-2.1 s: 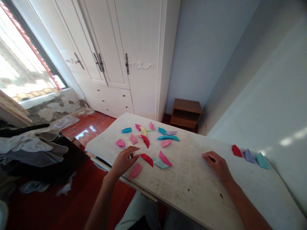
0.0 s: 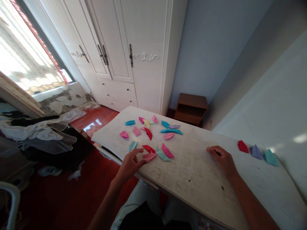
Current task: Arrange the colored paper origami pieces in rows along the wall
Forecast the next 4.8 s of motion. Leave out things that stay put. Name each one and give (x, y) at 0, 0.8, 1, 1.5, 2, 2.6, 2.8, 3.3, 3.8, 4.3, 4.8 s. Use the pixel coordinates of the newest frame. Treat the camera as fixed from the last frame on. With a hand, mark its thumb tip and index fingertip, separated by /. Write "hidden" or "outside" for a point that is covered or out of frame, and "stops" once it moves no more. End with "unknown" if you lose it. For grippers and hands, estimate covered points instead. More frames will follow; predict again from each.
light pink origami piece: (150, 157) (155, 154) (162, 150) (220, 127) (230, 140) (232, 142) stops
left hand: (148, 159)/(144, 151) (155, 156)/(151, 155) (163, 152)/(157, 151) (221, 130)/(214, 128) (229, 139)/(228, 139) (229, 140)/(227, 140) (228, 137)/(227, 138) (193, 161)/(190, 164) (169, 166)/(169, 169) (169, 166)/(168, 169) (170, 170)/(170, 172)
right hand: (208, 149)/(208, 151) (208, 148)/(208, 152) (208, 147)/(208, 152) (207, 146)/(210, 153) (208, 146)/(211, 153) (208, 146)/(210, 151) (208, 146)/(210, 152) (209, 146)/(209, 151) (208, 146)/(207, 151) (205, 146)/(207, 150) (189, 142)/(189, 145)

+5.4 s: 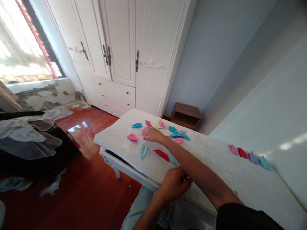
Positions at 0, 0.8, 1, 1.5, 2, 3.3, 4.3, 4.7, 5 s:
light pink origami piece: (149, 135) (153, 138) (165, 136) (201, 141) (222, 145) (224, 144) stops
left hand: (188, 180)/(191, 181) (190, 180)/(192, 180) (189, 177)/(191, 178) (189, 170)/(188, 173) (189, 171)/(187, 170) (191, 171)/(188, 170) (188, 166)/(186, 171) (179, 141)/(178, 139) (177, 141)/(177, 139)

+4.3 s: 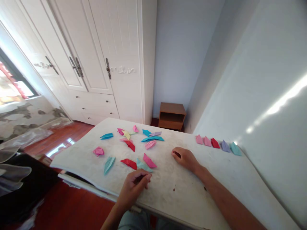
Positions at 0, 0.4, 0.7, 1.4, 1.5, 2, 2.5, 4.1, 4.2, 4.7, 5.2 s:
light pink origami piece: (151, 144) (151, 144) (152, 144) (168, 145) (175, 145) (229, 140) (245, 161) (246, 164) stops
left hand: (149, 175)/(150, 180) (146, 147)/(147, 144) (148, 147)/(149, 143) (169, 148)/(165, 147) (177, 149)/(172, 147) (235, 144)/(223, 143) (253, 164)/(246, 163) (205, 187)/(193, 192) (184, 186)/(171, 195) (140, 173)/(128, 189) (136, 168)/(127, 182)
right hand: (173, 153)/(173, 155) (170, 159)/(168, 159) (168, 161)/(166, 161) (168, 161)/(166, 161) (168, 161)/(167, 160) (169, 162)/(167, 159) (166, 160)/(164, 158) (170, 161)/(167, 161) (170, 161)/(167, 161) (168, 159)/(167, 160) (165, 158)/(166, 157)

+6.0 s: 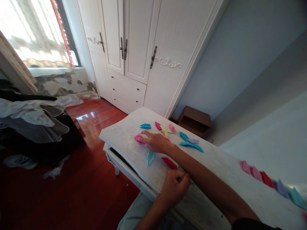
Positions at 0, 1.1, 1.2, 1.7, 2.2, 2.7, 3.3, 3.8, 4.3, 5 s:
magenta origami piece: (139, 139) (144, 136) (148, 133) (181, 145) (242, 179) (293, 210) (284, 199) (290, 198) (289, 200) (293, 206)
left hand: (188, 176)/(179, 185) (189, 173)/(179, 184) (189, 173)/(178, 183) (188, 171)/(178, 181) (190, 174)/(180, 184) (195, 176)/(183, 182) (196, 180)/(185, 187) (202, 186)/(190, 192) (202, 186)/(189, 191) (196, 177)/(184, 184)
right hand: (149, 143)/(139, 138) (149, 138)/(148, 138) (153, 136)/(150, 135) (188, 146)/(185, 144) (256, 186)/(247, 181) outside/(295, 208) (283, 206)/(275, 200) (281, 204)/(290, 199) (282, 207)/(291, 205) (275, 208)/(264, 201)

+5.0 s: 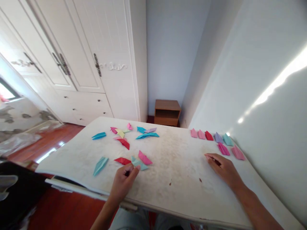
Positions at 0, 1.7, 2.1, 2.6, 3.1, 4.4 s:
blue origami piece: (99, 135) (99, 136) (111, 144) (153, 153) (206, 144) (214, 148)
left hand: (137, 165)/(129, 177) (93, 138)/(94, 139) (105, 143)/(103, 141) (146, 146)/(144, 145) (203, 137)/(201, 137) (209, 149)/(212, 148)

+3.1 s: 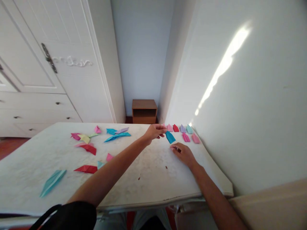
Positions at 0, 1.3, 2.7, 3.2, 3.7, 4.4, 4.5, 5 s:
blue origami piece: (170, 137) (179, 138) stops
blue origami piece: (111, 131) (111, 131) (111, 131) (110, 133) (106, 137) (118, 142) (135, 140) (173, 137)
left hand: (167, 131)/(166, 130) (174, 140)/(177, 139) (88, 195)/(98, 190) (89, 193)/(98, 189) (90, 191)/(98, 187) (89, 186)/(98, 184) (90, 184)/(98, 183) (93, 184)/(101, 181)
right hand: (173, 148)/(170, 148) (175, 146)/(172, 146) (120, 147)/(122, 144) (109, 135)/(111, 130) (102, 136)/(104, 134) (115, 138)/(121, 133) (133, 135)/(136, 131) (172, 132)/(172, 131)

